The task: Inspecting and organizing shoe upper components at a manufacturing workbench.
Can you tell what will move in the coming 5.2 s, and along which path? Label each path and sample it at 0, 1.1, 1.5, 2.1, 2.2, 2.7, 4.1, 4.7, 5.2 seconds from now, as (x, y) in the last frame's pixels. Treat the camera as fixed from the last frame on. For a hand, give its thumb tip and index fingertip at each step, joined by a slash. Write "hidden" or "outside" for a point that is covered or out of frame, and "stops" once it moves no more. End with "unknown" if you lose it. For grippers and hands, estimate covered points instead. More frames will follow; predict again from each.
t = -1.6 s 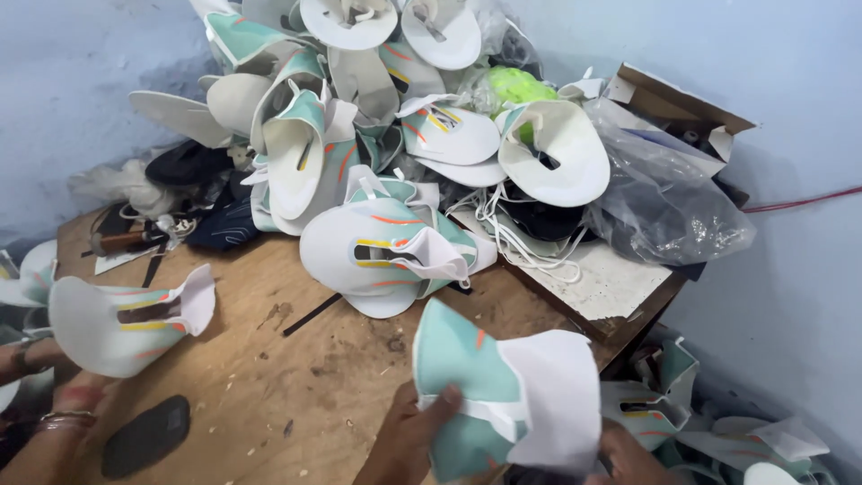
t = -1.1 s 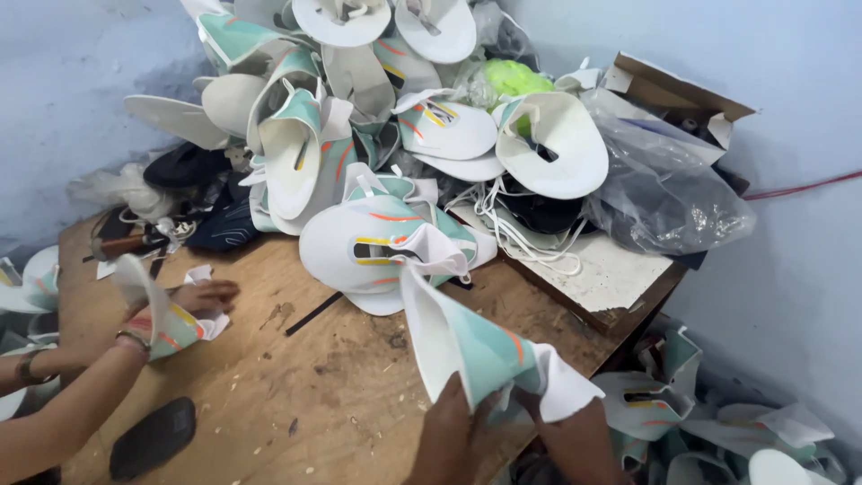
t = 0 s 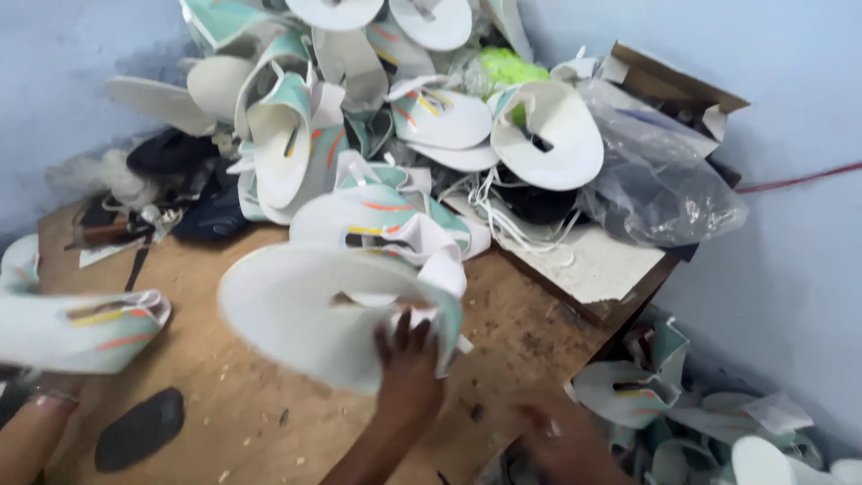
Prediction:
white and mint shoe upper: (347, 313) (492, 343) (493, 341) (501, 304) (506, 309) (489, 358) (457, 370) (466, 351) (484, 379)
left hand: (440, 363)/(444, 320) (464, 378)/(466, 357) (484, 391)/(472, 353) (490, 384)/(482, 351) (489, 384)/(481, 351) (485, 374)/(471, 349) (450, 392)/(455, 391) (467, 368)/(467, 361) (462, 380)/(471, 359)
right hand: (515, 420)/(509, 402) (488, 372)/(492, 351) (493, 373)/(487, 366) (478, 343)/(479, 335) (476, 342)/(486, 336) (490, 370)/(490, 365) (485, 389)/(474, 360) (478, 390)/(469, 355) (492, 382)/(479, 353)

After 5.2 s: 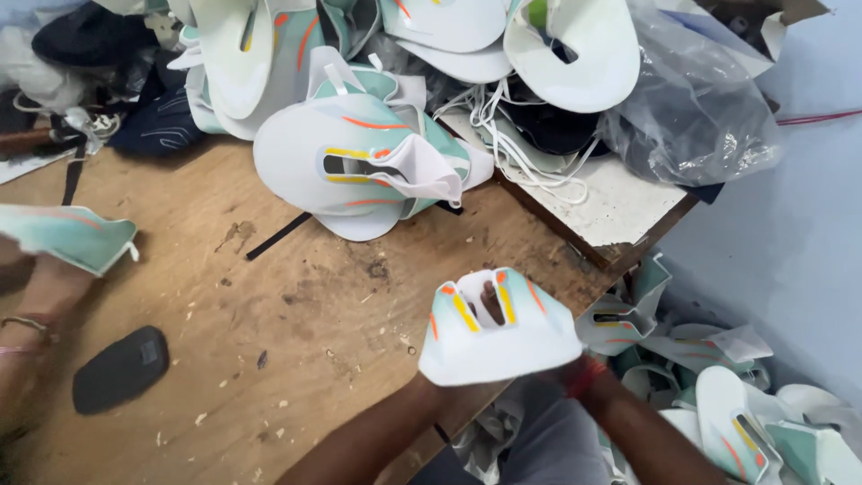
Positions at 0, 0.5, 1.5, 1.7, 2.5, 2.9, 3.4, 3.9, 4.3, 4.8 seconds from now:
white and mint shoe upper: (496, 327) (488, 314) (429, 316) (447, 310) (439, 302) (451, 319) (452, 326) (440, 327) (426, 349) (437, 325)
left hand: (473, 328)/(484, 307) (496, 340)/(513, 315) (460, 288)/(460, 281) (457, 285)/(455, 279) (438, 329)/(440, 314) (436, 354)/(439, 334) (444, 360)/(448, 333) (489, 401)/(498, 363) (504, 364)/(507, 333) (489, 344)/(487, 311)
right hand: (504, 330)/(490, 300) (495, 321)/(490, 299) (491, 326)/(482, 306) (491, 333)/(487, 296) (503, 321)/(494, 299) (483, 376)/(487, 328) (487, 346)/(484, 315) (463, 349)/(455, 330) (489, 308)/(482, 286) (509, 314)/(504, 293)

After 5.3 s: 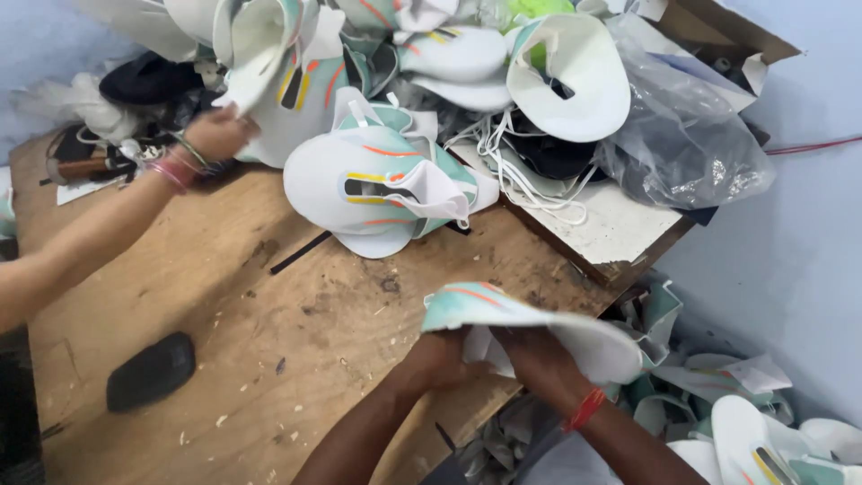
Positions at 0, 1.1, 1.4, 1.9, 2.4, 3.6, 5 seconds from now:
white and mint shoe upper: (525, 326) (536, 329) (535, 340) (540, 336) (509, 341) (492, 327) (536, 351)
left hand: (490, 372)/(487, 306) (493, 368)/(484, 335) (495, 391)/(483, 330) (492, 419)/(492, 372) (461, 336)/(470, 288) (445, 359)/(444, 334) (507, 370)/(491, 349)
right hand: (500, 343)/(483, 313) (500, 342)/(496, 316) (499, 376)/(496, 356) (488, 342)/(477, 317) (446, 372)/(442, 342) (466, 358)/(469, 340) (598, 418)/(600, 397)

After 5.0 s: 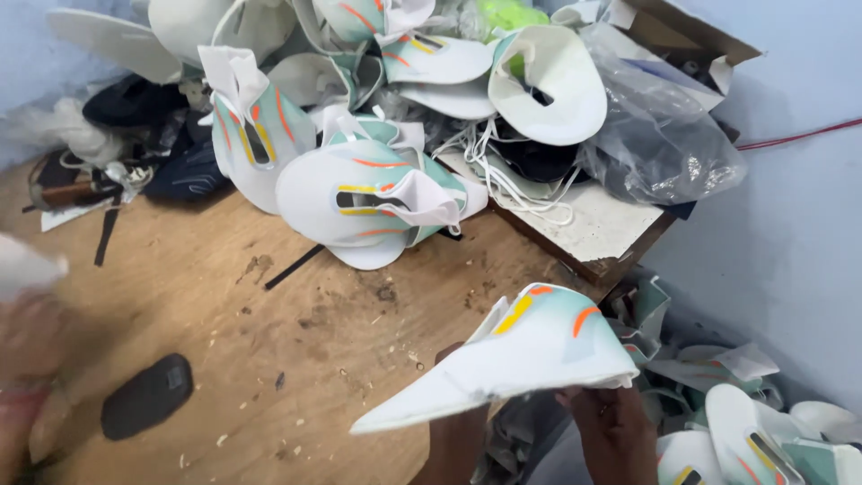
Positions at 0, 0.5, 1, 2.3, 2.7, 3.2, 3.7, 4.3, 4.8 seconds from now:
white and mint shoe upper: (519, 353) (535, 366) (550, 377) (482, 320) (476, 326) (495, 329) (517, 269) (475, 340) (495, 347)

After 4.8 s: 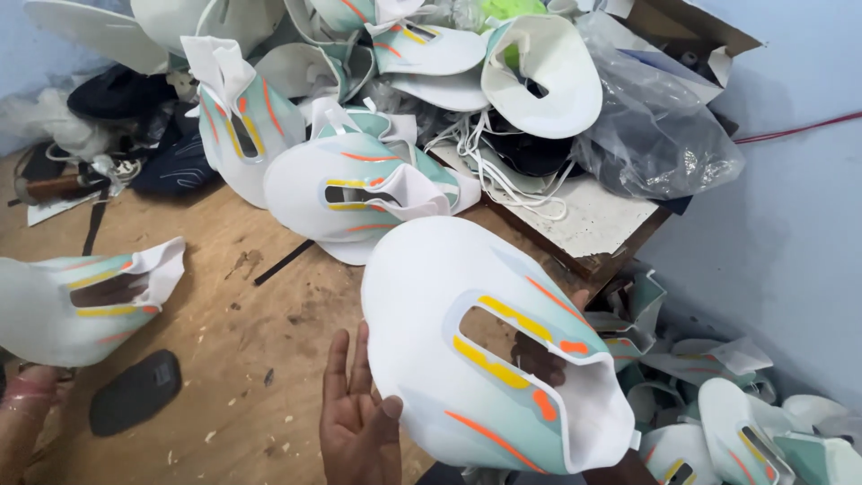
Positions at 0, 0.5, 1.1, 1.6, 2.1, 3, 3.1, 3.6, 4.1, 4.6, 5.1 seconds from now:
white and mint shoe upper: (492, 348) (471, 350) (400, 309) (495, 342) (729, 331) (677, 333) (671, 333) (645, 334) stops
white and mint shoe upper: (353, 191) (353, 191) (353, 191) (353, 191) (353, 191) (335, 232) (368, 275) (453, 343) (420, 317) (465, 328) (478, 327)
left hand: (395, 400)/(343, 336) (423, 419)/(401, 363) (422, 391)/(422, 366) (491, 439)/(512, 413) (471, 394)/(466, 386) (427, 345)/(414, 346) (439, 368)/(393, 314) (432, 372)/(446, 337) (387, 335)/(407, 308) (420, 350)/(438, 331) (473, 370)/(485, 344)
right hand: (590, 291)/(518, 302) (589, 306)/(518, 312) (527, 408)/(538, 372) (610, 380)/(562, 340) (722, 403)/(716, 382) (398, 211)/(403, 205) (434, 246)/(436, 241) (577, 282)/(556, 310) (559, 362)/(562, 351) (558, 338)/(551, 318) (539, 273)/(529, 275)

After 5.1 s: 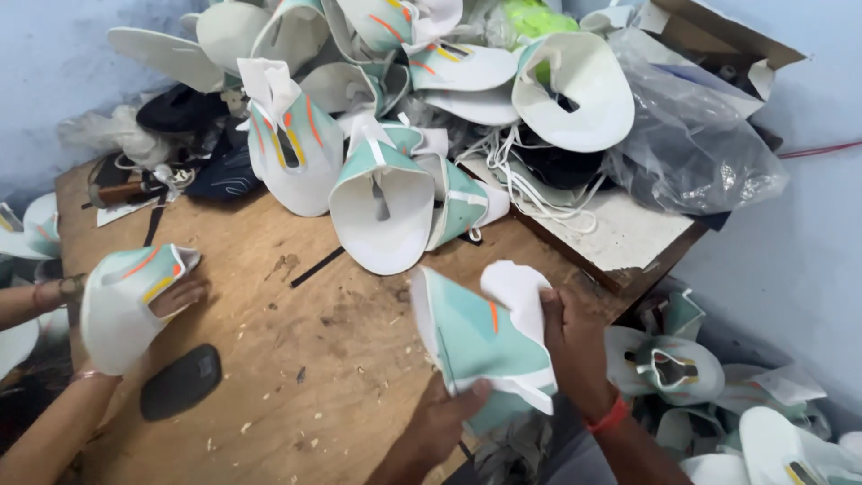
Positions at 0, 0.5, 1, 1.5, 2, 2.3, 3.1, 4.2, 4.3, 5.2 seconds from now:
white and mint shoe upper: (485, 344) (456, 299) (496, 308) (505, 307) (503, 281) (514, 281) (532, 307) (521, 321) (464, 311) (489, 328)
left hand: (479, 387)/(493, 363) (483, 357)/(474, 314) (482, 360)/(474, 332) (481, 356)/(479, 322) (502, 353)/(492, 320) (503, 354)/(497, 320) (510, 358)/(502, 320) (498, 387)/(505, 349) (489, 374)/(496, 342) (475, 336)/(478, 325)
right hand: (548, 294)/(541, 297) (478, 360)/(468, 345) (508, 324)/(508, 308) (499, 333)/(506, 318) (500, 317)/(494, 309) (498, 313)/(485, 301) (514, 327)/(513, 322) (505, 376)/(489, 343) (504, 376)/(482, 336) (509, 361)/(502, 332)

